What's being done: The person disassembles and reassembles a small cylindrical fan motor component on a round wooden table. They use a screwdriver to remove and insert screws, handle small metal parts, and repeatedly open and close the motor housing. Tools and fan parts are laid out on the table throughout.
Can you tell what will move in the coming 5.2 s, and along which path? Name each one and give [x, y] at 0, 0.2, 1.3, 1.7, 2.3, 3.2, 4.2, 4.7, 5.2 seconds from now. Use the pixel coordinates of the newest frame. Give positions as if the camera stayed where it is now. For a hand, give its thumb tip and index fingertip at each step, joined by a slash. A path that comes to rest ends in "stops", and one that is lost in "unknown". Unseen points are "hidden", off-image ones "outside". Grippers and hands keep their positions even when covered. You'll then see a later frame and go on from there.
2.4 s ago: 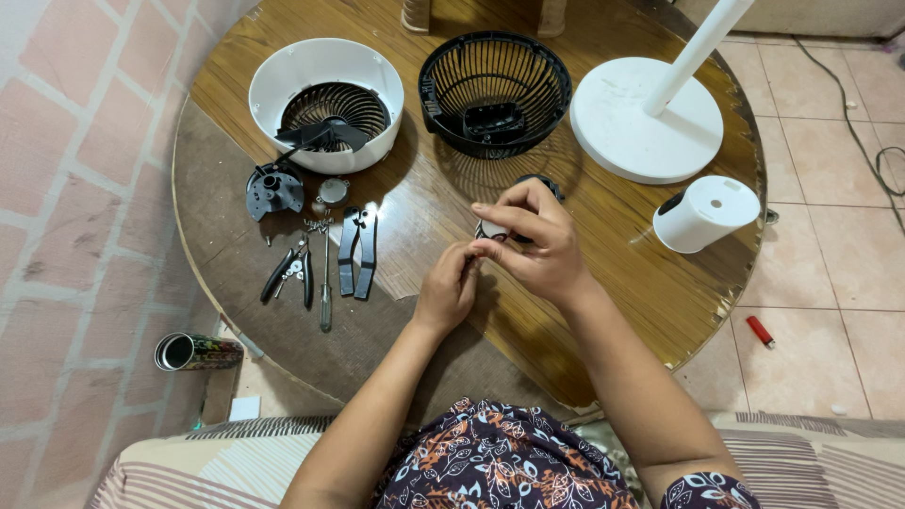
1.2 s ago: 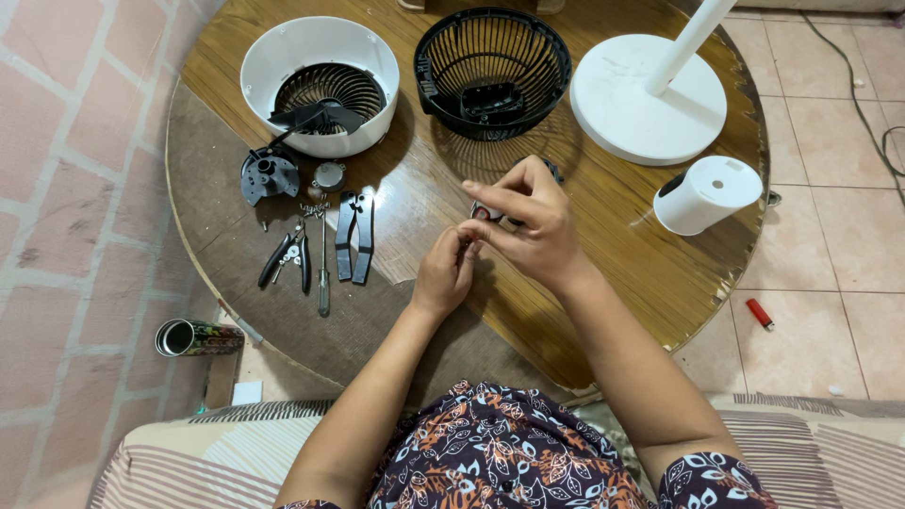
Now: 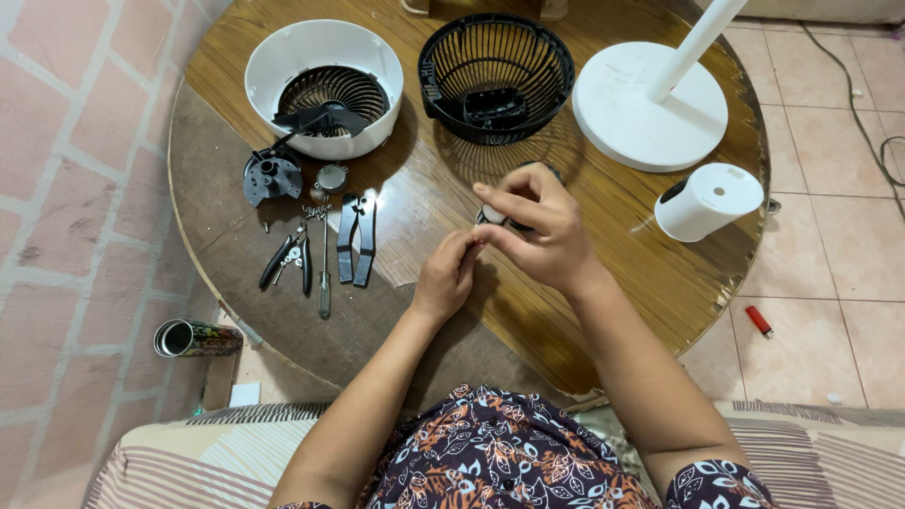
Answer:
left hand: [480, 248]/[479, 236] [475, 248]/[477, 235] [475, 249]/[478, 235] [478, 249]/[480, 234] [475, 246]/[478, 234] [477, 249]/[478, 233] [474, 251]/[478, 233] [456, 266]/[443, 224] [458, 271]/[450, 231]
right hand: [476, 234]/[477, 187] [490, 238]/[473, 199] [495, 235]/[478, 185] [494, 225]/[484, 184] [486, 224]/[476, 183] [470, 235]/[478, 186] [472, 231]/[485, 191] [472, 206]/[500, 184] [488, 216]/[518, 201]

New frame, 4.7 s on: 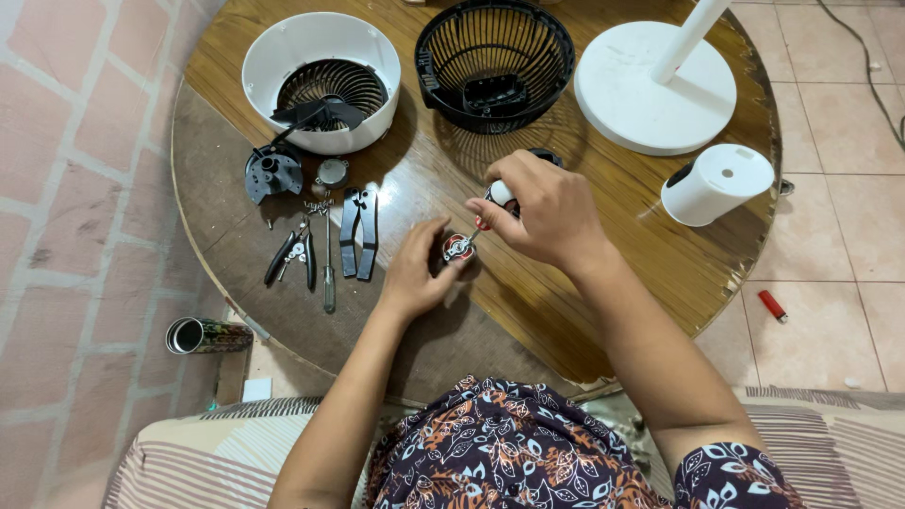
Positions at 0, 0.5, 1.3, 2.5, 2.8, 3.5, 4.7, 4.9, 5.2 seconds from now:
red and white screwdriver: [488, 213] [499, 223] [516, 264] [506, 250] [513, 254] [507, 259] [503, 277] [503, 273] [530, 267]
small cylindrical fan motor: [457, 250] [453, 253] [442, 251] [444, 245] [444, 243] [439, 246] [435, 246] stops
left hand: [458, 264]/[443, 221] [460, 269]/[451, 228] [457, 257]/[452, 230] [454, 251]/[435, 211] [459, 243]/[436, 211] [456, 243]/[436, 215] [451, 243]/[438, 219] [448, 240]/[436, 216] [443, 239]/[434, 218]
right hand: [470, 205]/[497, 181] [486, 214]/[517, 198] [516, 272]/[508, 264] [525, 259]/[508, 229] [529, 266]/[514, 234] [526, 269]/[508, 238] [497, 279]/[489, 280] [497, 281]/[486, 276] [530, 280]/[521, 262]

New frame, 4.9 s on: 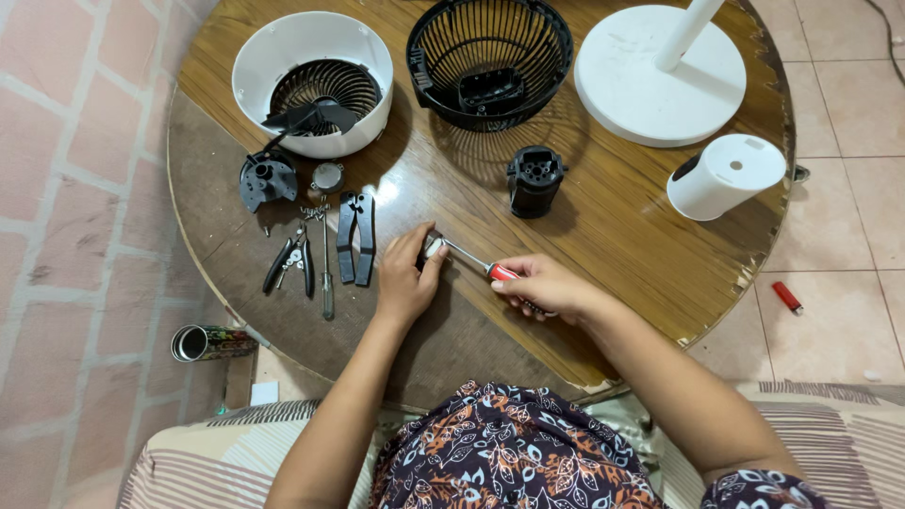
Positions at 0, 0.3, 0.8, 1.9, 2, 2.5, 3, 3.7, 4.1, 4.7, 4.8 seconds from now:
red and white screwdriver: [505, 276] [532, 268] [605, 225] [585, 204] stops
small cylindrical fan motor: [433, 247] [429, 247] [440, 249] [441, 245] [441, 245] [441, 245] [441, 245] [441, 245] [447, 244] [457, 247] [456, 249]
left hand: [444, 247]/[431, 223] [439, 247]/[430, 224] [438, 237]/[434, 233] [381, 255]/[384, 246] [356, 264]/[355, 257] [239, 307]/[233, 304] [245, 305]/[241, 306] [241, 300]/[235, 303] [336, 265]/[332, 265] [416, 251]/[414, 247] [425, 247]/[426, 243]
right hand: [496, 288]/[486, 282] [530, 285]/[522, 266] [607, 246]/[615, 214] [547, 236]/[556, 221] [511, 244]/[517, 231] [297, 304]/[285, 291] [269, 317]/[257, 298] [310, 312]/[296, 298] [398, 268]/[421, 225] [465, 273]/[459, 223] [462, 270]/[461, 229]

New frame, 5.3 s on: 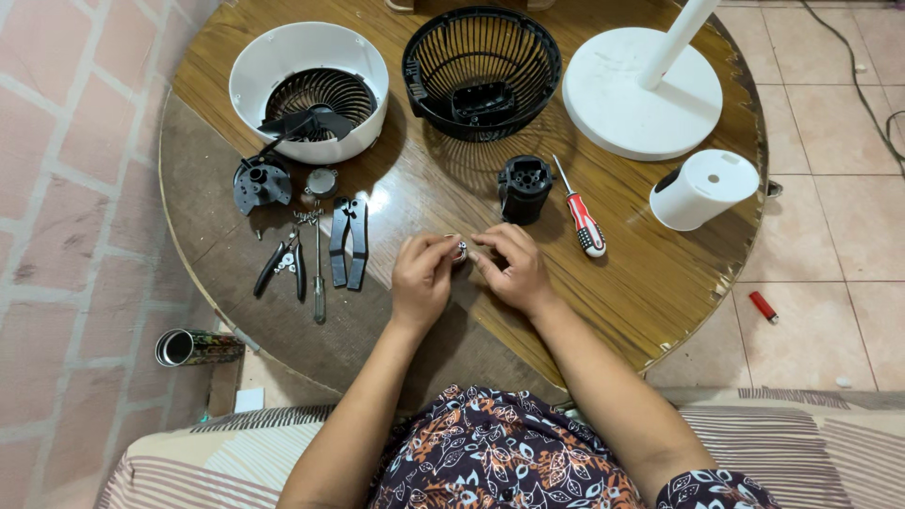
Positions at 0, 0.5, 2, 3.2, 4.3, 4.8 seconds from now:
red and white screwdriver: [578, 211] [578, 211] [578, 211] [608, 186] [510, 231] [506, 229]
left hand: [451, 250]/[456, 239] [459, 264]/[440, 226] [466, 274]/[451, 230] [472, 262]/[468, 233] [470, 259]/[464, 246] [470, 259]/[465, 246]
right hand: [472, 256]/[478, 237] [482, 250]/[485, 244] [479, 258]/[470, 246] [617, 209]/[635, 200] [509, 217]/[522, 205] [498, 218]/[512, 205]

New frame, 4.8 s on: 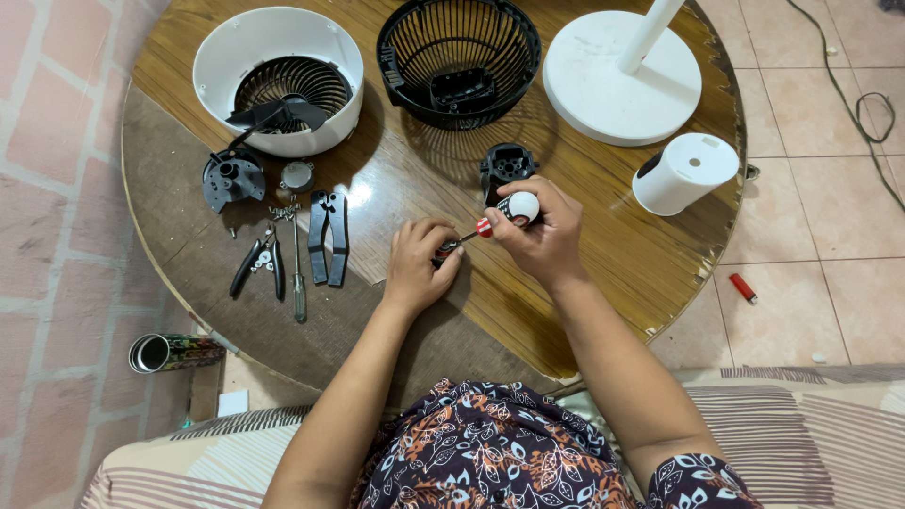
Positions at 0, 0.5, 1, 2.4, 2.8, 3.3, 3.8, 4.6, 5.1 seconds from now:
red and white screwdriver: [495, 221] [492, 222] [488, 225] [483, 227] [489, 225] [479, 225] [471, 224] [469, 227] [467, 232]
right hand: [490, 209]/[503, 195] [486, 209]/[501, 195] [480, 213]/[495, 198] [472, 215]/[487, 198] [479, 209]/[496, 194] [466, 219]/[477, 186] [487, 211]/[468, 173] [484, 216]/[471, 182] [491, 222]/[466, 194]

